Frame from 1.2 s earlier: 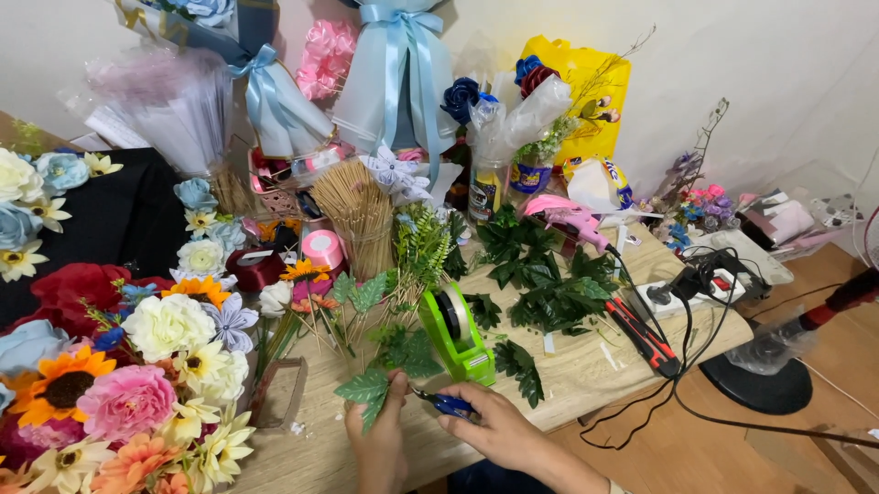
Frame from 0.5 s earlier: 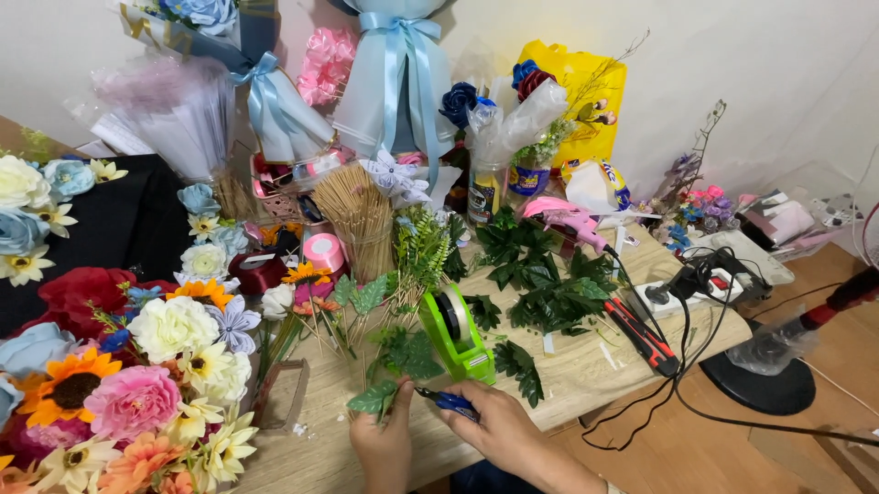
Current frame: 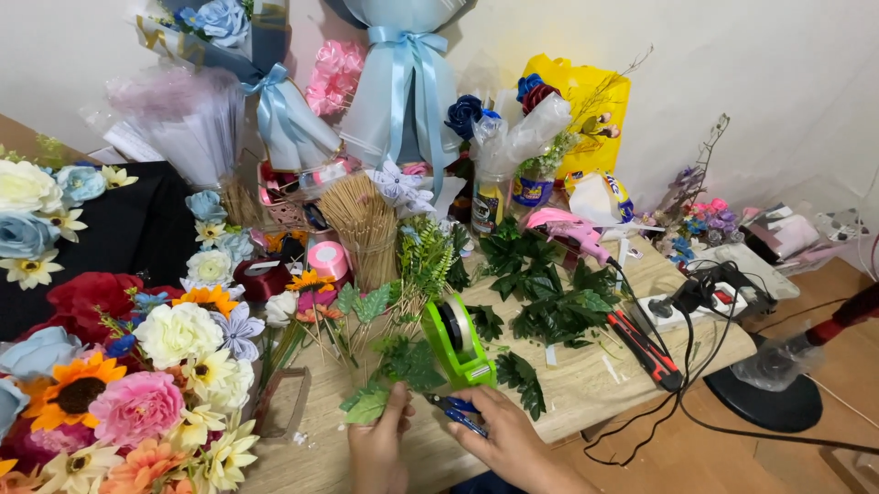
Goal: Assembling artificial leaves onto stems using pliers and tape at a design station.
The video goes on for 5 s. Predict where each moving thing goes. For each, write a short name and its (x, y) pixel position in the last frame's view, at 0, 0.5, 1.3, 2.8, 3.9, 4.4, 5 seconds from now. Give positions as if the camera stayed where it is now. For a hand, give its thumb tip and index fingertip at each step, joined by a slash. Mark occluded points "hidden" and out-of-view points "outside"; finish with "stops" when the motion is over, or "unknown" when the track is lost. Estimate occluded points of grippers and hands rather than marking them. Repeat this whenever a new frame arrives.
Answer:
blue-handled pliers: (457, 412) (452, 407) (539, 400) (566, 358) stops
green artificial leaf with stem: (368, 402) (375, 406) (451, 400) (376, 403) (381, 393) stops
left hand: (399, 390)/(401, 394) (410, 391)/(407, 388) (487, 387)/(483, 379) (400, 406)/(398, 415) (446, 397)/(450, 378) (447, 425)/(461, 411) (421, 422)/(423, 411)
right hand: (454, 426)/(454, 400) (447, 423)/(443, 395) (525, 412)/(518, 394) (586, 362)/(579, 350) unknown

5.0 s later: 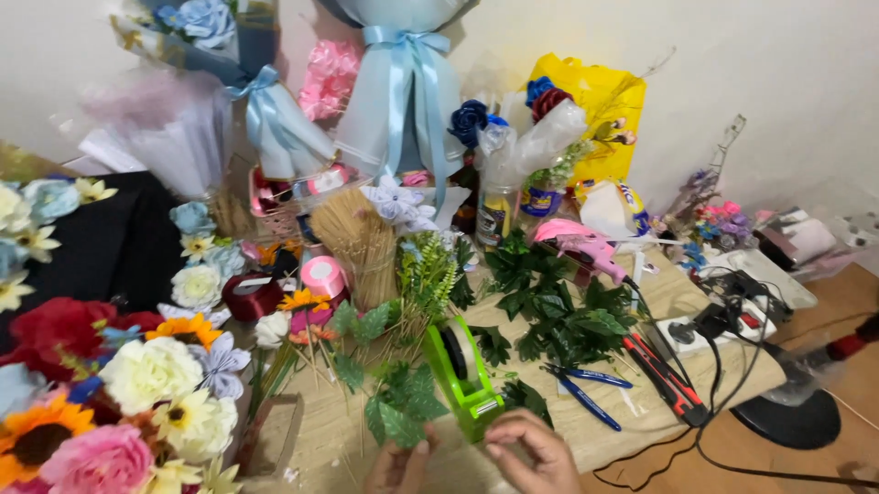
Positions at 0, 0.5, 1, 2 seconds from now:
green artificial leaf with stem: (380, 421) (380, 404) (343, 433) (292, 427)
left hand: (423, 450)/(425, 437) (391, 423)/(389, 417) (357, 439)/(353, 426) (319, 431)/(319, 423)
right hand: (495, 452)/(489, 440) (561, 377)/(558, 367) (553, 371)/(552, 359) (379, 459)/(382, 455)

